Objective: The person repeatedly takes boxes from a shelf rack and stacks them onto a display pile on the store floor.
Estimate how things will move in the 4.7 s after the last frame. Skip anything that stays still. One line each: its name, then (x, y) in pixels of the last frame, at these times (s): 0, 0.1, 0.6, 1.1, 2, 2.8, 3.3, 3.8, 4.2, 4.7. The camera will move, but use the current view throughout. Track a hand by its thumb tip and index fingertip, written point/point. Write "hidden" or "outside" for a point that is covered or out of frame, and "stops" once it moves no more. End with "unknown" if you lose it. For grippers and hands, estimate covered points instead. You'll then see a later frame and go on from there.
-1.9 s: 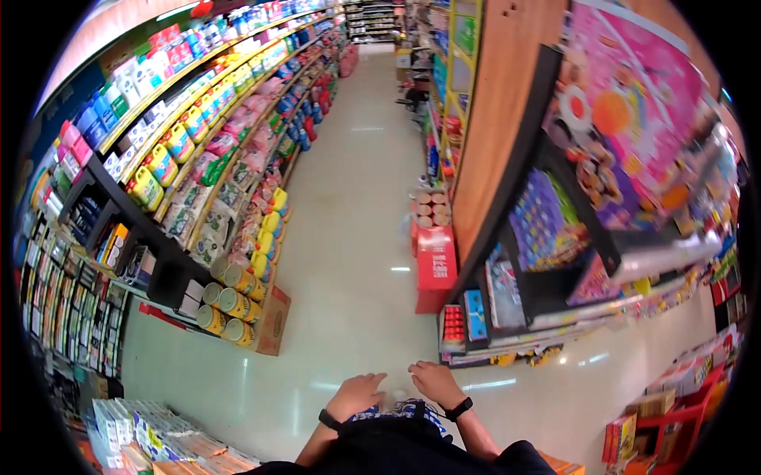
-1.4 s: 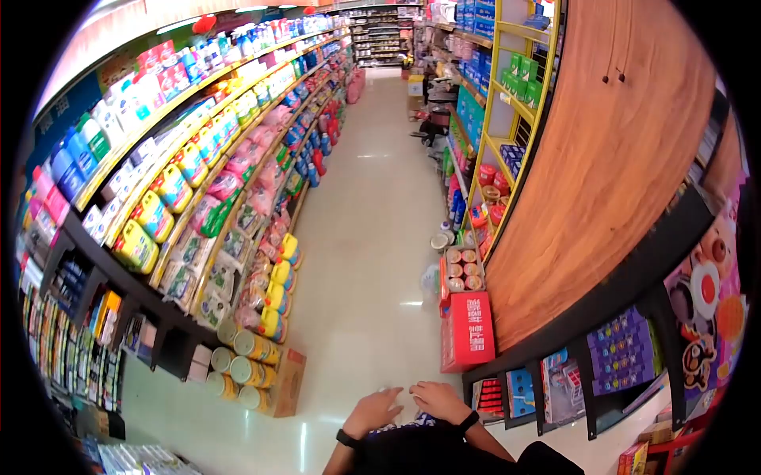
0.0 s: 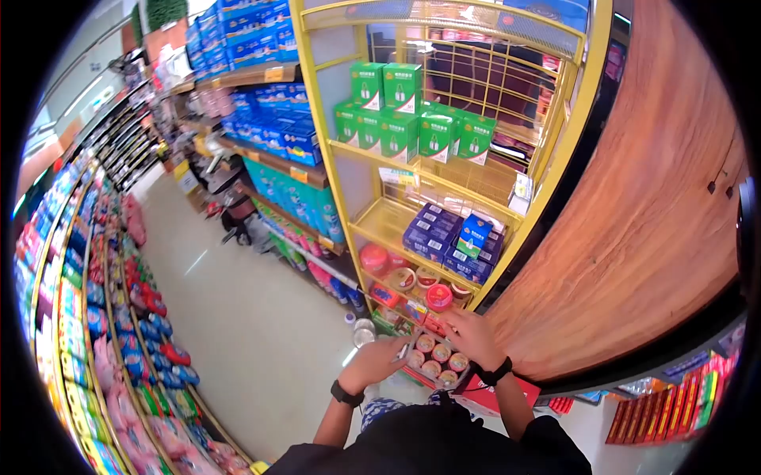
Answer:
small green carton: (436, 137) (436, 137) (436, 137) (442, 135) (506, 425) outside outside (667, 451) (675, 443) hidden
left hand: (407, 362)/(410, 334) (397, 338)/(405, 312) (408, 192)/(412, 168) (426, 145)/(427, 116) (500, 434)/(517, 419) outside outside (668, 452)/(672, 447) (674, 442)/(676, 441) unknown
right hand: (445, 326)/(442, 322) (443, 303)/(442, 298) (443, 161)/(443, 145) (442, 149)/(444, 131) (504, 443)/(520, 433) outside outside (662, 459)/(669, 452) (673, 449)/(678, 443) unknown

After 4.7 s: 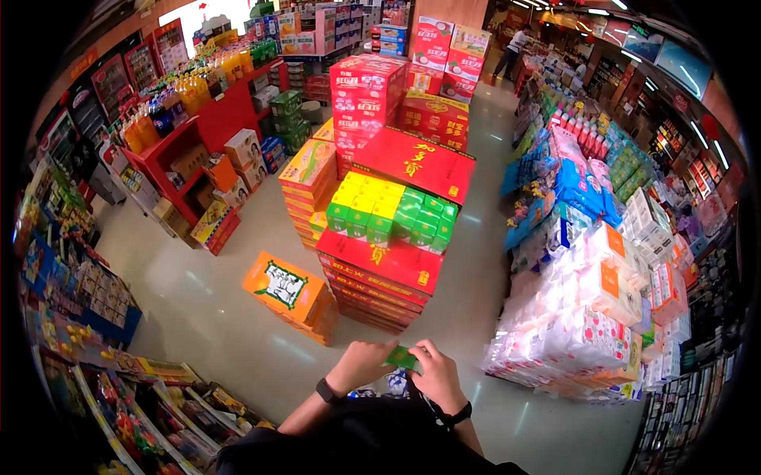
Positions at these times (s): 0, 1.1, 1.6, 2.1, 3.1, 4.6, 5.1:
small green carton: (402, 357) (403, 234) (401, 230) (401, 232) (405, 232) hidden hidden
left hand: (395, 366)/(394, 347) (395, 261)/(401, 239) (385, 262)/(397, 237) (380, 264)/(397, 236) (423, 337)/(422, 320) outside unknown
right hand: (408, 368)/(410, 352) (413, 251)/(412, 240) (408, 248)/(408, 237) (407, 249)/(409, 238) (434, 299)/(430, 296) outside unknown

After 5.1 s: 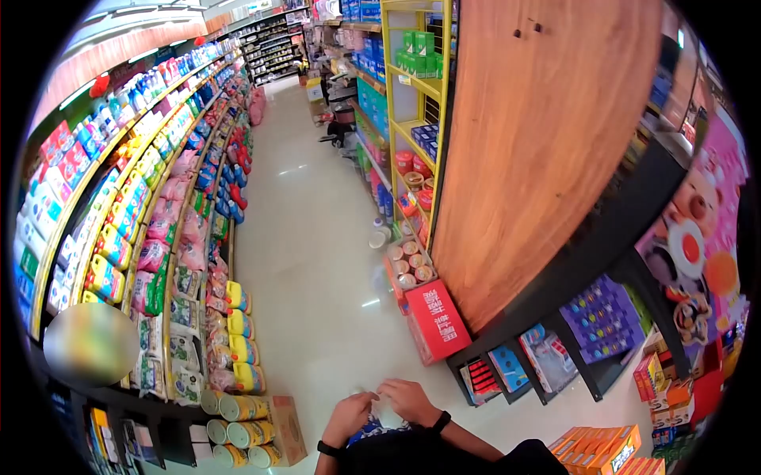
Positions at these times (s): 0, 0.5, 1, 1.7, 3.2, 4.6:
small green carton: hidden (416, 65) (416, 65) (416, 65) (398, 71) (395, 407)
left hand: (369, 405)/(378, 397) (312, 283)/(326, 276) (310, 215)/(324, 208) (364, 109)/(372, 102) (390, 75)/(391, 58) (395, 395)/(406, 412)
right hand: (391, 395)/(380, 392) (353, 281)/(346, 274) (342, 208)/(337, 202) (395, 112)/(392, 106) (390, 73)/(388, 64) (384, 403)/(393, 417)

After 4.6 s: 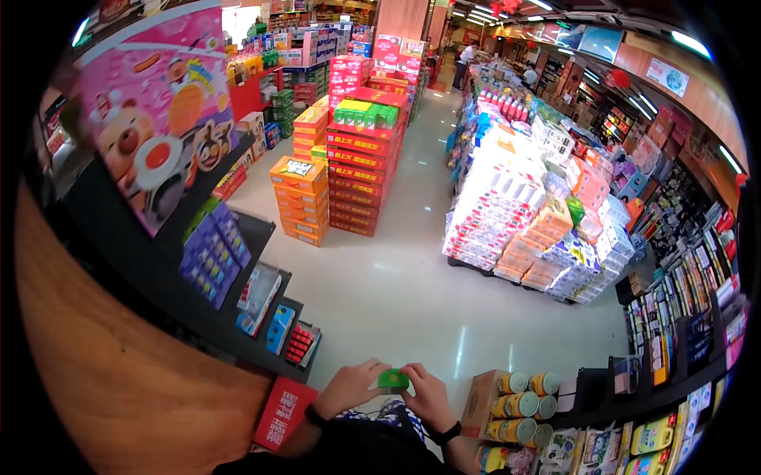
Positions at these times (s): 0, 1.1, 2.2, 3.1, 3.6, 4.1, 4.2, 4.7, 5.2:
small green carton: (394, 380) (420, 205) (390, 125) (381, 117) (381, 116) (381, 113) (381, 113) hidden hidden
left hand: (387, 389)/(389, 370) (418, 211)/(417, 201) (386, 135)/(381, 137) (381, 128)/(379, 132) (379, 132)/(379, 134) (382, 132)/(379, 134) (379, 137)/(377, 138) (371, 177)/(366, 182) (380, 246)/(375, 255)
right hand: (400, 389)/(402, 373) (423, 216)/(422, 204) (392, 130)/(395, 123) (385, 124)/(386, 119) (384, 128)/(384, 121) (384, 126)/(384, 118) (385, 126)/(384, 116) (369, 171)/(365, 172) (374, 236)/(371, 243)

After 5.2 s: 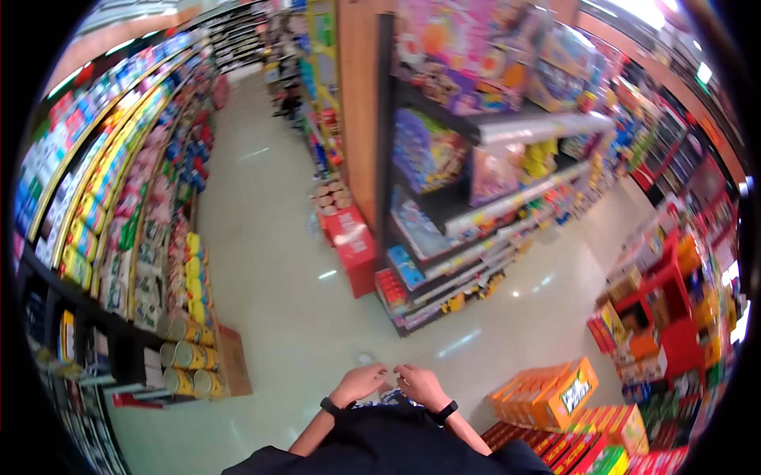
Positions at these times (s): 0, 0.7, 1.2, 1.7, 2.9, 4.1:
small green carton: hidden (337, 22) (337, 22) (337, 22) (337, 22) (287, 122)
left hand: (385, 378)/(384, 371) (295, 282)/(297, 278) (248, 220)/(251, 219) (256, 166)/(260, 167) (323, 33)/(326, 26) (283, 128)/(299, 121)
right hand: (398, 380)/(395, 371) (301, 274)/(298, 271) (250, 217)/(250, 215) (267, 176)/(268, 175) (327, 30)/(334, 19) (279, 130)/(285, 126)

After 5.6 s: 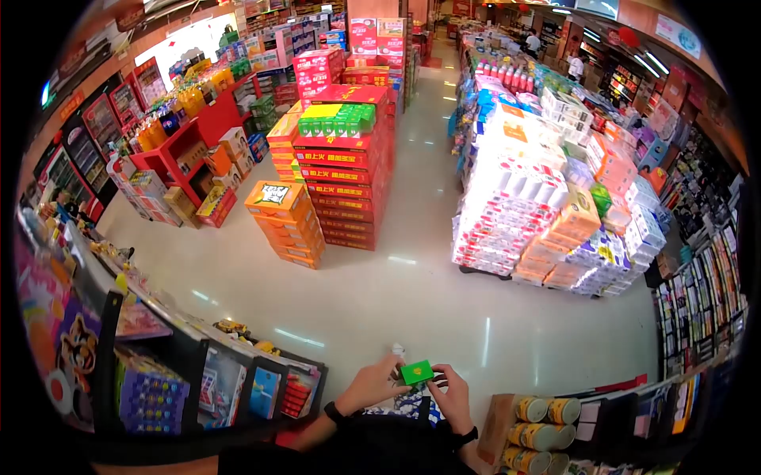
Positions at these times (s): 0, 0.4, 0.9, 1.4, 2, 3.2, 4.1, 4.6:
small green carton: (416, 373) (396, 265) (354, 199) (311, 149) (298, 125) (299, 130) (301, 128) (298, 120)
left hand: (410, 389)/(400, 368) (391, 284)/(381, 265) (350, 212)/(344, 200) (306, 159)/(302, 152) (294, 132)/(290, 128) (295, 140)/(297, 144) stops
right hand: (427, 381)/(432, 368) (409, 272)/(409, 257) (366, 206)/(363, 194) (320, 154)/(318, 146) (304, 126)/(303, 120) (298, 130)/(297, 124) stops

